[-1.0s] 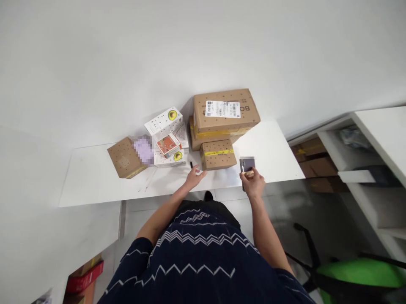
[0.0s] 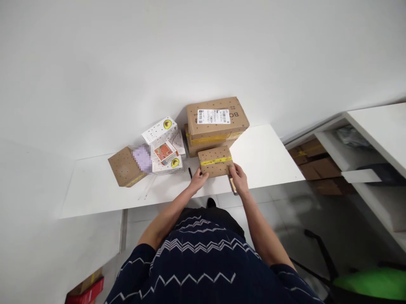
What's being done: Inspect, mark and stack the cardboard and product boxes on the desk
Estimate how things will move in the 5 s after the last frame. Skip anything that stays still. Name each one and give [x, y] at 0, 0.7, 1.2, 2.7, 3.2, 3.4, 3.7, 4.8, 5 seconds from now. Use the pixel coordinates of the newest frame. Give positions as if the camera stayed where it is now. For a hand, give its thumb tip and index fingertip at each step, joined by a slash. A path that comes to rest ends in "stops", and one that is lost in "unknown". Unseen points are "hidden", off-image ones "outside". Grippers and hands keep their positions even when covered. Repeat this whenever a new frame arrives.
small cardboard box with yellow tape and handwriting: [215, 161] [171, 185] [175, 186] [174, 192] [175, 191] [175, 190] [174, 189] [176, 194] [176, 193]
left hand: [209, 174]/[204, 166] [166, 194]/[162, 192] [168, 196]/[164, 193] [157, 198]/[160, 202] [160, 195]/[162, 197] [160, 193]/[162, 193] [161, 191]/[162, 191] [155, 190]/[160, 193] [158, 195]/[158, 199]

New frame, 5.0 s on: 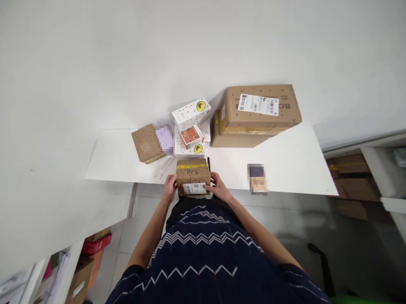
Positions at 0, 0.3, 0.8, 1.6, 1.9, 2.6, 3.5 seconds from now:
black pen: [209, 165] [209, 165] [219, 165] [236, 165] [214, 166] [211, 165] [227, 158]
left hand: [176, 175]/[175, 179] [180, 181]/[176, 178] [183, 177]/[178, 171] [201, 181]/[202, 173] stops
right hand: [205, 186]/[208, 174] [205, 186]/[208, 174] [213, 178]/[213, 174] [225, 165]/[227, 164] [204, 164]/[203, 162] [201, 163]/[200, 165] [218, 162]/[218, 164]

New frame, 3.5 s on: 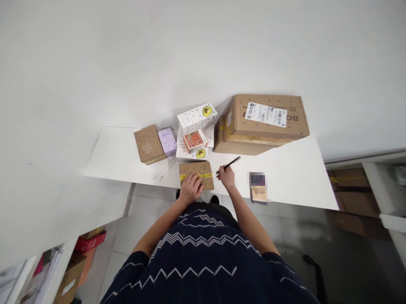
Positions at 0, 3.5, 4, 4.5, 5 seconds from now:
smartphone in a purple and tan case: [258, 187] [201, 185] [202, 185] [208, 183] [234, 176]
black pen: [229, 164] [213, 171] stops
right hand: [220, 168]/[219, 170] [206, 177]/[192, 179] [206, 177]/[192, 178] [213, 176]/[198, 176] [233, 176]/[233, 173]

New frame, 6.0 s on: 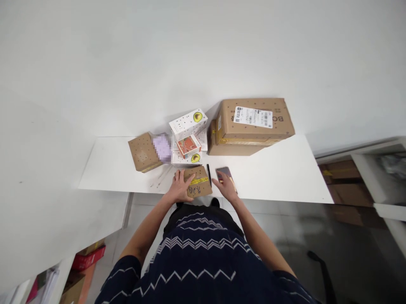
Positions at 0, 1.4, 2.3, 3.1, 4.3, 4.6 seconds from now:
small cardboard box with yellow tape and handwriting: [195, 181] [265, 175] [277, 180] stops
large cardboard box printed BOPP: [254, 121] [254, 121] [256, 118] [240, 175] [210, 197] [211, 198]
left hand: [192, 201]/[193, 175] [219, 173]/[219, 160] [219, 123]/[217, 125] [207, 196]/[201, 181] [184, 212]/[180, 202] [180, 208]/[178, 198]
right hand: [213, 180]/[216, 171] [256, 186]/[276, 168] [298, 134]/[288, 124] [275, 194]/[271, 178] [248, 200]/[237, 188] [248, 195]/[236, 185]

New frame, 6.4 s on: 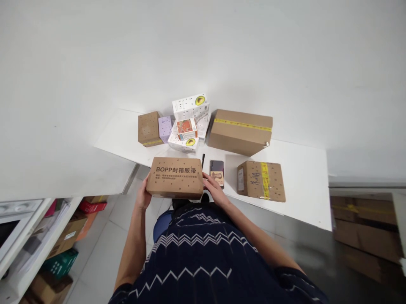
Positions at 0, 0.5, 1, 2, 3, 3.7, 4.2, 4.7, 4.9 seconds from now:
black pen: [203, 161] [203, 161] [201, 160] [207, 164] [226, 159] hidden hidden hidden hidden
large cardboard box printed BOPP: [176, 177] [176, 172] [180, 169] [187, 170] [187, 169] [184, 168] stops
left hand: [146, 179]/[152, 173] [160, 179]/[156, 171] [164, 177]/[159, 171] [170, 175]/[165, 171] [170, 175]/[165, 171] [166, 174]/[162, 170] stops
right hand: [204, 179]/[200, 172] [200, 171]/[197, 168] [202, 168]/[202, 167] [201, 162]/[201, 163] [219, 155]/[215, 158] [211, 172]/[217, 166] [211, 179]/[223, 166] [227, 172]/[214, 169] [221, 167]/[206, 166]

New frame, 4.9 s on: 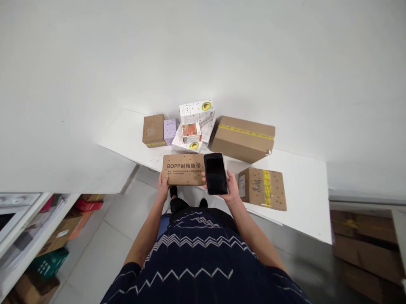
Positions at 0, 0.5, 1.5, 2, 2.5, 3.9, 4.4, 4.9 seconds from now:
smartphone in a purple and tan case: [216, 174] [196, 186] [198, 179] [205, 177] [221, 177] hidden [225, 174] [225, 174]
large cardboard box printed BOPP: [185, 170] [184, 168] [183, 169] [184, 169] [185, 169] [233, 165] [260, 175] [290, 186]
left hand: [168, 175]/[163, 171] [167, 175]/[164, 171] [168, 175]/[164, 171] [168, 175]/[163, 171] [168, 174]/[164, 171] [195, 180]/[198, 168] [245, 200]/[246, 180] [226, 158]/[227, 146]
right hand: [224, 171]/[209, 170] [201, 178]/[187, 183] [204, 172]/[189, 176] [212, 171]/[197, 170] [218, 178]/[224, 173] [261, 182]/[268, 171] unknown

